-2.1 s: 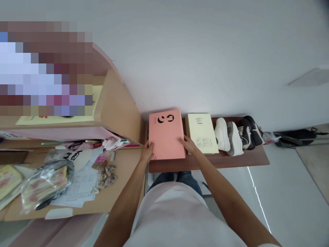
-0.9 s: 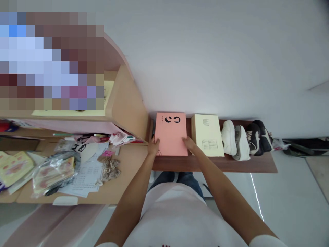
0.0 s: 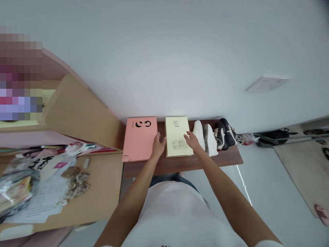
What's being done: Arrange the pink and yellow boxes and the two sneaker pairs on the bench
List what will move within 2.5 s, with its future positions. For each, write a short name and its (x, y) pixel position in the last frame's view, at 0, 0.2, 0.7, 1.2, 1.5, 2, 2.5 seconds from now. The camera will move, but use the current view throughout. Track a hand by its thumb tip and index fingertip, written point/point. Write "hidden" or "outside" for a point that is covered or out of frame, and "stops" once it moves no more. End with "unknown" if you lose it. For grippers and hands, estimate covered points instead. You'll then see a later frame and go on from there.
left hand: (165, 138)/(159, 133) (168, 138)/(162, 136) (168, 137)/(169, 140) (167, 137)/(169, 139) (166, 138)/(163, 136) (172, 139)/(168, 135) (173, 143)/(167, 138)
right hand: (184, 136)/(186, 132) (188, 138)/(189, 134) (184, 138)/(186, 136) (184, 137)/(186, 136) (188, 137)/(186, 138) (185, 136)/(184, 134) (181, 140)/(178, 136)

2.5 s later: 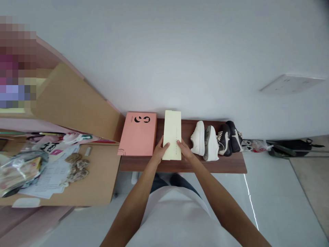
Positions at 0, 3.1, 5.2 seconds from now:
left hand: (169, 143)/(165, 136) (164, 139)/(160, 137) (203, 150)/(202, 147)
right hand: (177, 141)/(176, 136) (180, 140)/(179, 138) (210, 154)/(211, 152)

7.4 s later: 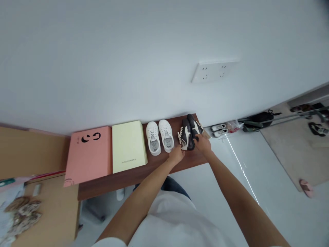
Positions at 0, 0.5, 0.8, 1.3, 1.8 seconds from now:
left hand: (183, 153)/(182, 147) (189, 151)/(186, 149) (191, 146)/(189, 145) (189, 143)/(188, 142) (191, 142)/(189, 140)

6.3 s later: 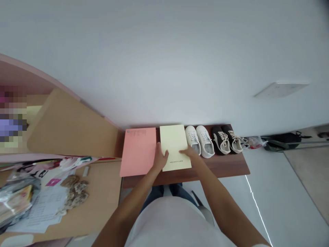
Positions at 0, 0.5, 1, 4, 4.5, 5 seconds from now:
white sneaker: (193, 139) (193, 139) (193, 139) (193, 139) (199, 137) (201, 142)
white sneaker: (205, 141) (205, 141) (205, 141) (205, 141) (208, 150) (213, 149)
black sneaker with white stripe: (221, 140) (221, 140) (221, 140) (227, 144) stops
left hand: (165, 150)/(158, 143) (156, 148)/(161, 146) (168, 157)/(165, 151) (230, 158)/(224, 151) (205, 151)/(197, 144) (202, 153)/(198, 149)

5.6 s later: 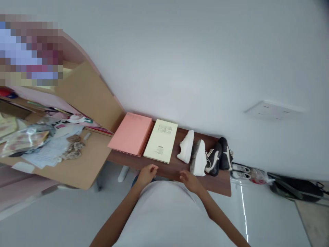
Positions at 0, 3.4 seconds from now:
left hand: (156, 169)/(157, 173) (113, 126)/(122, 131)
right hand: (182, 178)/(179, 175) (136, 136)/(140, 138)

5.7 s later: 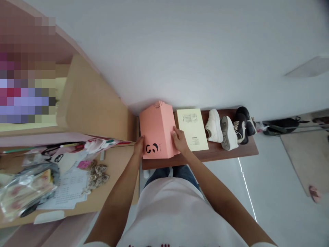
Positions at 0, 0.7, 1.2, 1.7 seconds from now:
left hand: (144, 135)/(146, 137) (142, 136)/(140, 132) (145, 135)/(142, 131) (144, 132)/(138, 128)

